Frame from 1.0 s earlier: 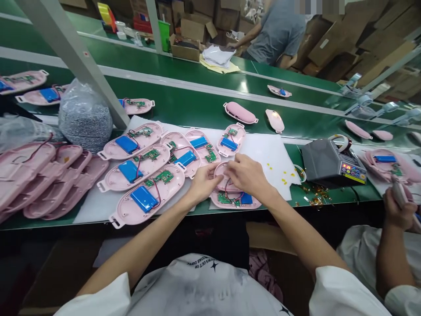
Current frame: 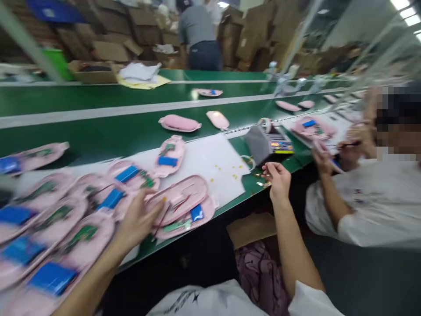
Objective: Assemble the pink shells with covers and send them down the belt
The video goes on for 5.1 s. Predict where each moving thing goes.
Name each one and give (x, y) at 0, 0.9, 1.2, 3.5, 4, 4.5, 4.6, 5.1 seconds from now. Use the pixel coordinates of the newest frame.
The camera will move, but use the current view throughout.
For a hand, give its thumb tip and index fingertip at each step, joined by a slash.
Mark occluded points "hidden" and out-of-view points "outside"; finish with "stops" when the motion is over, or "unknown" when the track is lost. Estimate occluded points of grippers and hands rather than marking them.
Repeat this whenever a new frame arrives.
pink cover with wires: (177, 197) (176, 190) (180, 195) (154, 133) stops
pink shell with battery and circuit board: (32, 159) (32, 159) (32, 159) (189, 209) (185, 215) (181, 221) stops
pink cover with wires: hidden hidden hidden hidden (216, 214) (182, 194) (176, 199) (165, 204)
small piece of yellow tape: (160, 202) (147, 209) (152, 215) hidden hidden hidden hidden hidden
right hand: (262, 164)/(261, 167) (153, 224)/(159, 225) (167, 215)/(182, 208) unknown

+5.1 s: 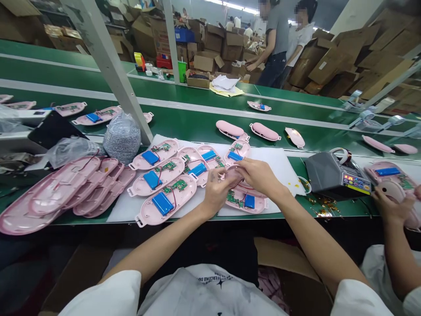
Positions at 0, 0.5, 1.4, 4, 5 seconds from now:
pink cover with wires: (240, 179) (239, 178) hidden (240, 171) (236, 196)
left hand: (233, 179)/(238, 176) (237, 178)/(231, 171) unknown
right hand: (239, 168)/(235, 165) (235, 174)/(240, 174) (348, 182)/(340, 186) (227, 182)/(234, 187) (243, 209)/(238, 177)

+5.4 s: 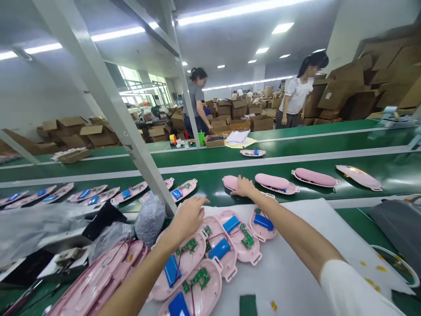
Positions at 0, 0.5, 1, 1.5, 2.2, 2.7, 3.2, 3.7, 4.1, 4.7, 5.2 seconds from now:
pink shell with battery and circuit board: (237, 188) (262, 183) stops
pink cover with wires: (234, 182) (263, 178) stops
pink shell with battery and circuit board: (182, 190) (211, 214) (249, 245) (306, 290) (299, 295) stops
pink cover with wires: hidden hidden hidden hidden (292, 263) (297, 268) (279, 254) (284, 248) (285, 245) (284, 244) (288, 264)
right hand: (231, 192)/(238, 175) outside unknown

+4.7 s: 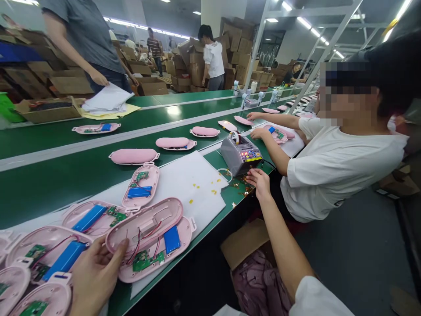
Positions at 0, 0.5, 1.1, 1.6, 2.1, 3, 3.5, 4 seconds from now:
pink cover with wires: (145, 226) (154, 234) (162, 230) (167, 225) (138, 233) (137, 231) (139, 227) (141, 225)
small piece of yellow tape: hidden (138, 243) (140, 241) (141, 239) (123, 237) (124, 235) (126, 233) (114, 243)
left hand: (131, 237)/(124, 237) (133, 251)/(136, 239) (133, 255)/(138, 234) (134, 252)/(135, 234) (124, 237)/(124, 234) (129, 234)/(126, 231) (127, 234)/(125, 231) (116, 245)/(117, 234)
right hand: (250, 169)/(250, 172) (142, 237)/(149, 239) (135, 239)/(143, 239) (139, 232)/(144, 224) (259, 156)/(260, 155) (251, 167)/(250, 168) (154, 222)/(155, 222) (125, 261)/(129, 262)

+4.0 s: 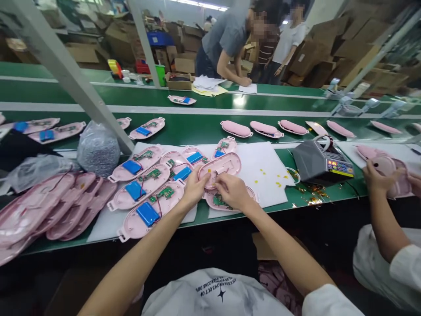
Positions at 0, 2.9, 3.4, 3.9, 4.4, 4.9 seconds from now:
pink cover with wires: (220, 169) (225, 125) stops
pink shell with battery and circuit board: (147, 129) (147, 129) (147, 129) (216, 187) (232, 201) (237, 200)

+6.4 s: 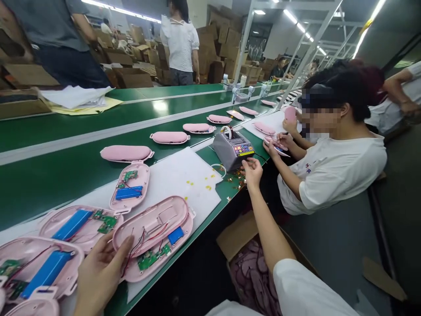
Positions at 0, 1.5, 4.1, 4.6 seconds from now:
pink cover with wires: (151, 226) (155, 233) (147, 236) (146, 235)
left hand: (136, 238)/(125, 232) (138, 246)/(136, 237) unknown
right hand: (245, 160)/(249, 161) (141, 247)/(145, 249) (141, 260)/(144, 262) (133, 251)/(142, 250)

